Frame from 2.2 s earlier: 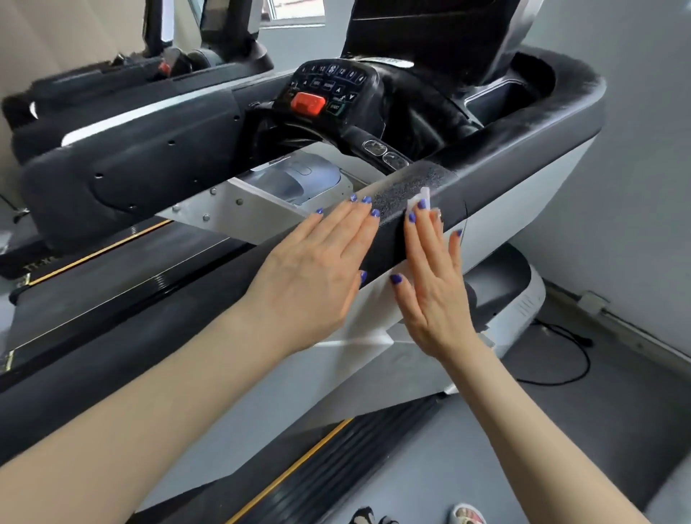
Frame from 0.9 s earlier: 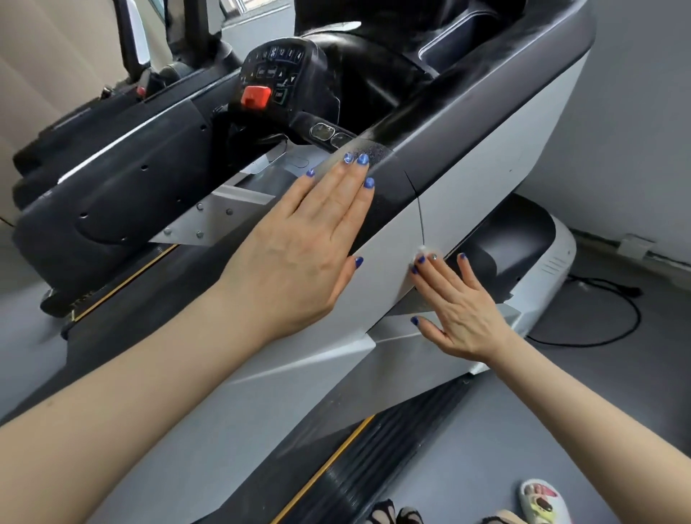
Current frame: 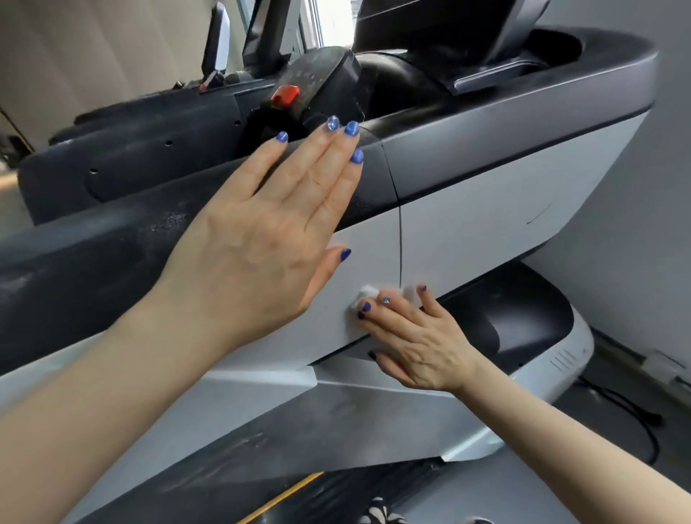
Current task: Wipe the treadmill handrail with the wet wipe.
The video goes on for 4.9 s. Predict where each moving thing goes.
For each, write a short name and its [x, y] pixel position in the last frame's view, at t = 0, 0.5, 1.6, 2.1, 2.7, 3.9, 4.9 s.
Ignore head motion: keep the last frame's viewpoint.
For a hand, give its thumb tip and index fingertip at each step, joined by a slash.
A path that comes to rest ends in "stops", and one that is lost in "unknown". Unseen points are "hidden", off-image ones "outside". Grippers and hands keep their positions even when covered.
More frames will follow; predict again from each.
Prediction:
white wet wipe: [369, 295] [404, 267] [428, 177] [418, 114] [481, 150] [461, 264] [516, 187]
left hand: [345, 230]/[348, 136] [347, 227]/[351, 135] [334, 220]/[346, 139] [341, 225]/[345, 138] [384, 217]/[400, 138] [412, 233]/[445, 170] [479, 221]/[503, 140]
right hand: [373, 341]/[357, 299] [409, 311]/[396, 273] [415, 249]/[413, 175] [412, 195]/[415, 121] [443, 234]/[471, 163] [460, 304]/[448, 267] [479, 243]/[504, 189]

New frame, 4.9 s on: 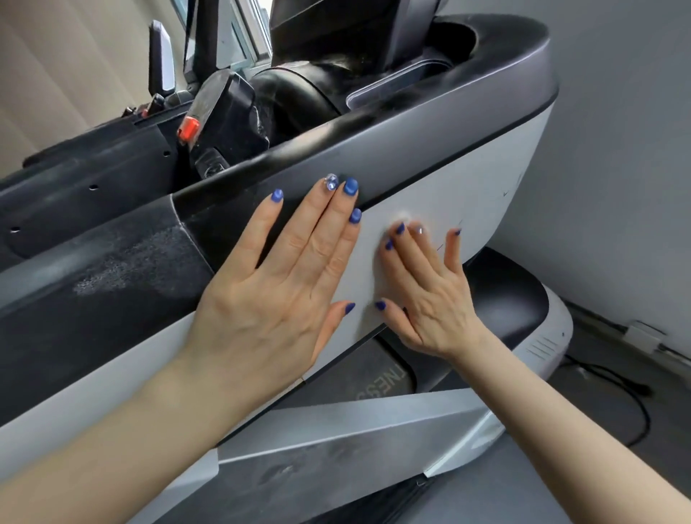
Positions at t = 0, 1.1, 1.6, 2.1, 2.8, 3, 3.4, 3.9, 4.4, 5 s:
white wet wipe: [404, 221] [426, 206] [439, 211] [452, 249] [452, 240] [438, 226] [454, 213] [459, 198] [425, 121] hidden
left hand: [350, 278]/[348, 189] [379, 251]/[382, 167] [365, 246]/[375, 169] [365, 248]/[372, 172] [391, 235]/[382, 164] [385, 234]/[379, 167] [381, 234]/[377, 168] [381, 234]/[378, 169] [378, 231]/[364, 159] [364, 235]/[344, 168]
right hand: [379, 287]/[387, 229] [396, 268]/[414, 210] [409, 273]/[424, 215] [420, 306]/[440, 252] [446, 284]/[436, 248] [435, 275]/[425, 235] [446, 266]/[441, 223] [446, 252]/[443, 205] [425, 201]/[412, 127] [428, 162]/[404, 96]

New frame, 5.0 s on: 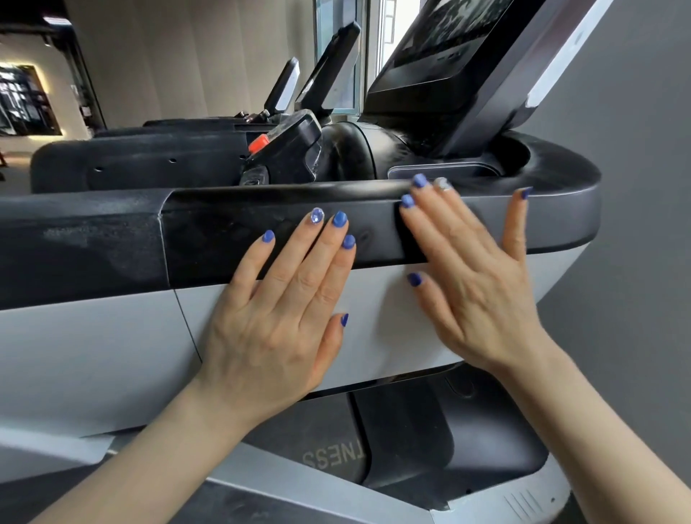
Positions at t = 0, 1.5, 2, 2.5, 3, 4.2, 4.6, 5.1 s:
white wet wipe: hidden [464, 313] [447, 323] [459, 295] [477, 288] [537, 285] [513, 278] [490, 256]
left hand: [333, 294]/[332, 225] [386, 303]/[409, 245] [383, 301]/[409, 244] [405, 309]/[430, 252] [401, 309]/[430, 253] [403, 298]/[422, 235] [409, 300]/[428, 239] [403, 302]/[426, 241]
right hand: [417, 252]/[417, 185] [426, 362]/[444, 317] [443, 361]/[432, 330] [451, 343]/[447, 306] [464, 338]/[464, 299] [526, 316]/[519, 288] [520, 306]/[500, 282] [516, 270]/[497, 259]

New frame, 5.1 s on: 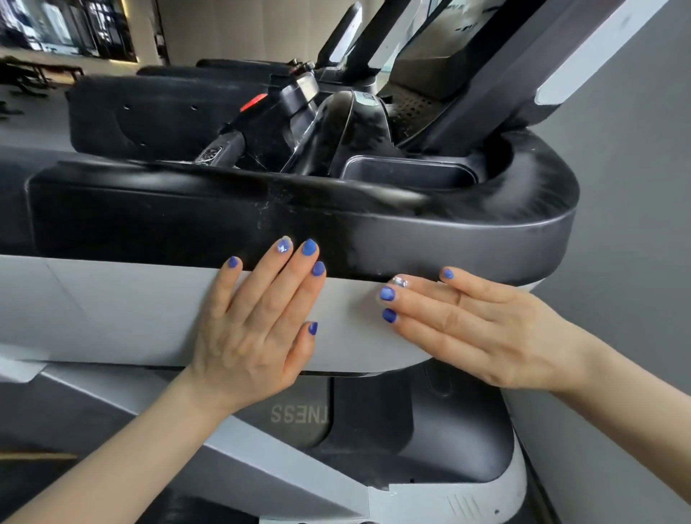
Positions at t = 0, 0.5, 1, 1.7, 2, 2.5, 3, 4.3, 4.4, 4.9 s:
white wet wipe: [395, 280] [378, 222] [470, 233] [465, 230] [475, 223] [494, 266] [465, 306] [514, 278] [509, 281] [478, 314]
left hand: [303, 306]/[315, 252] [297, 303]/[302, 245] [327, 300]/[331, 236] [349, 286]/[345, 223] [346, 287]/[343, 221] [398, 296]/[397, 235] [410, 310]/[394, 242] [473, 303]/[484, 233] [469, 302]/[480, 233] [475, 302]/[485, 234]
right hand: [424, 299]/[394, 286] [367, 321]/[360, 236] [459, 312]/[449, 245] [498, 294]/[465, 239] [513, 276]/[480, 230] [543, 286]/[503, 265] [516, 334]/[480, 318] [541, 283]/[523, 276] [530, 288]/[518, 288] [506, 307]/[493, 316]

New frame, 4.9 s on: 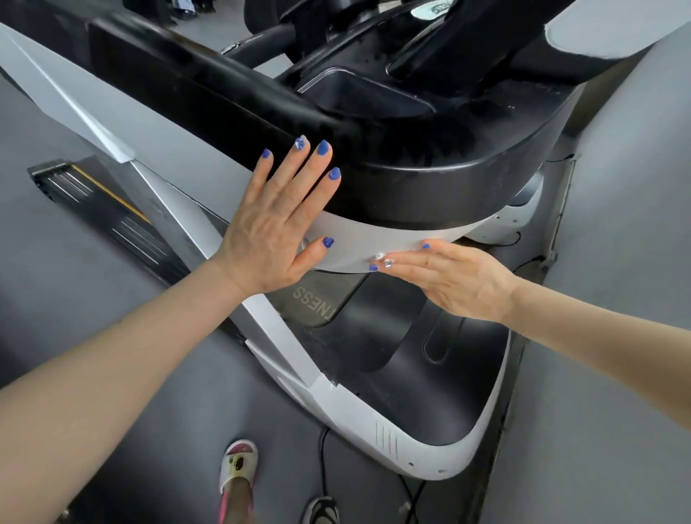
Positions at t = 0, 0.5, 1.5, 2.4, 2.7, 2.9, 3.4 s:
white wet wipe: [380, 257] [395, 164] hidden [493, 86] [518, 108] [527, 128] [484, 175]
left hand: [329, 224]/[330, 159] [329, 229]/[331, 164] [308, 178]/[325, 124] [328, 161]/[344, 124] [392, 183]/[418, 139] [399, 177]/[421, 130] [415, 188]/[418, 132]
right hand: [424, 272]/[382, 261] [384, 238]/[380, 173] [357, 168]/[367, 140] [474, 128]/[469, 108] [520, 142]/[519, 101] [482, 197]/[525, 129] [470, 238]/[486, 182]

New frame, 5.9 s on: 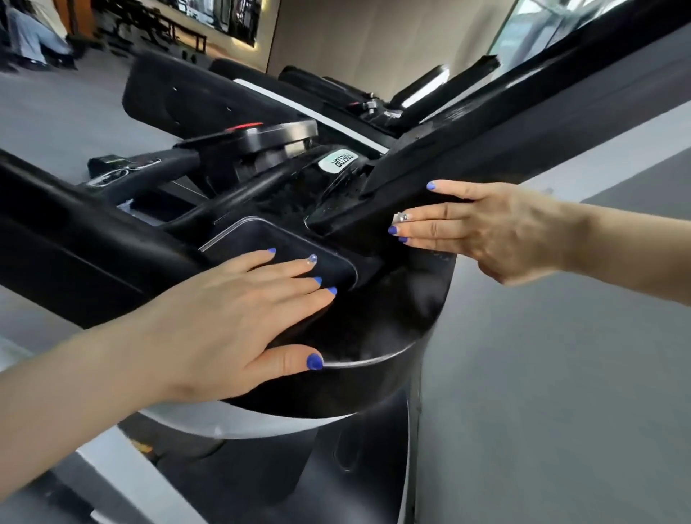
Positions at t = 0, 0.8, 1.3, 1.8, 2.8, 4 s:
white wet wipe: [397, 219] [416, 207] [461, 192] [430, 158] [485, 207] [517, 160]
right hand: [474, 242]/[413, 233] [456, 257]/[420, 213] [472, 229]/[456, 193] [461, 193]/[433, 165] [481, 243]/[484, 205] [507, 212]/[517, 162]

